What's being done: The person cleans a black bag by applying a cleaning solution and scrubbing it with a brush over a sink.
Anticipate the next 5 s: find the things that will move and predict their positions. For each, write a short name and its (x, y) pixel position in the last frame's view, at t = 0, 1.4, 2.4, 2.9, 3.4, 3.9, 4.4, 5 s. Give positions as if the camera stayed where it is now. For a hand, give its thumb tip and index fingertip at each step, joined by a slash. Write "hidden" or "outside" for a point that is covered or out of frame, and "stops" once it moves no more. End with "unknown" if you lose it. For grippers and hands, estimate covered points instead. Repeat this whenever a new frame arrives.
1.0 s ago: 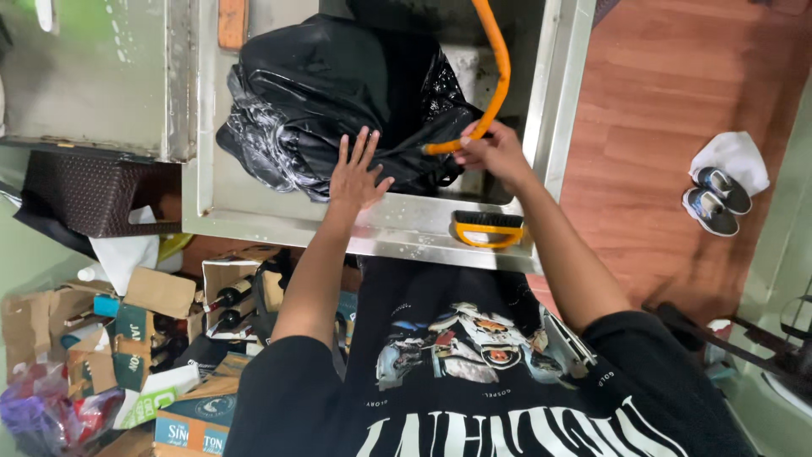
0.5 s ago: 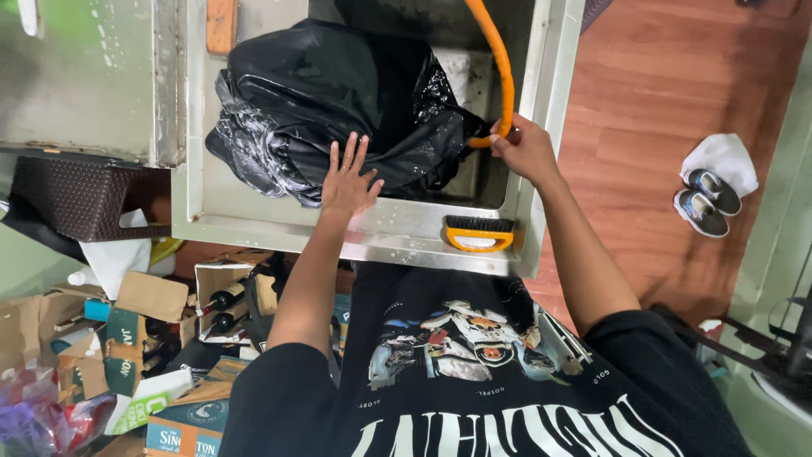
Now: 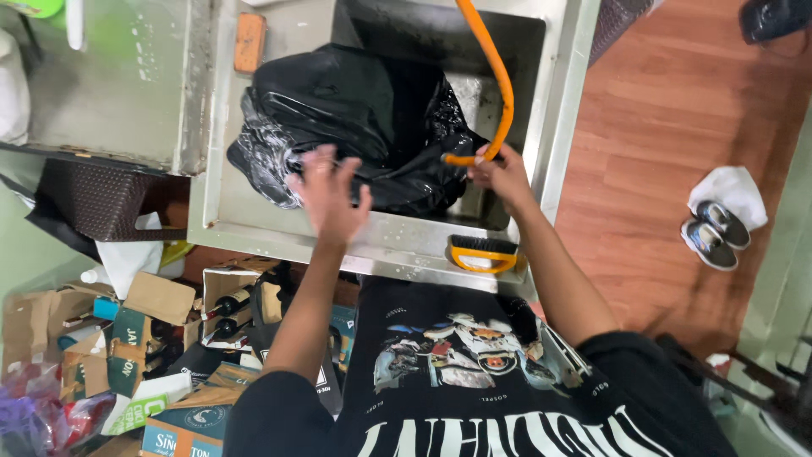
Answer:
black backpack: (353, 127) (393, 151) stops
orange faucet hose: (506, 91) (507, 97) (527, 88) (517, 93) (507, 95) (479, 105) (463, 103) (488, 111)
left hand: (364, 186)/(350, 160) (426, 175)/(422, 133) (426, 177)/(421, 156) (409, 149)/(395, 146) (410, 159)/(397, 140) (404, 162)/(392, 152) (409, 170)/(372, 150) (423, 192)/(373, 150)
right hand: (475, 156)/(478, 150) (440, 160)/(448, 149) (454, 147)/(462, 138) (445, 149)/(451, 141) (432, 147)/(438, 139) (409, 162)/(414, 153) (394, 172)/(398, 162) (427, 175)/(431, 166)

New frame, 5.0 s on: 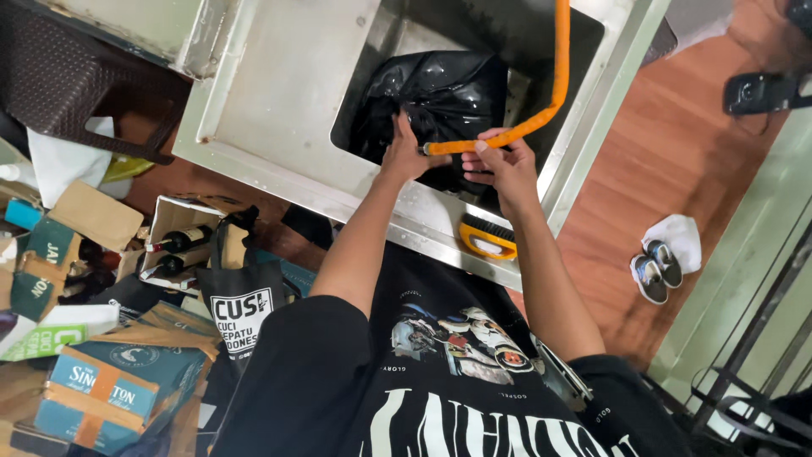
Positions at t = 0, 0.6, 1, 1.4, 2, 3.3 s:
black backpack: (429, 114) (435, 107) (440, 68) (420, 48) (438, 61) (435, 78)
orange faucet hose: (560, 91) (586, 90) (606, 83) (582, 90) (561, 98) (533, 109)
left hand: (448, 164)/(404, 108) (431, 92)/(401, 84) outside outside outside (453, 11)/outside
right hand: (477, 143)/(481, 135) (511, 128)/(515, 125) (537, 128)/(543, 129) (516, 122)/(522, 123) (490, 114)/(494, 117) (459, 132)/(466, 132)

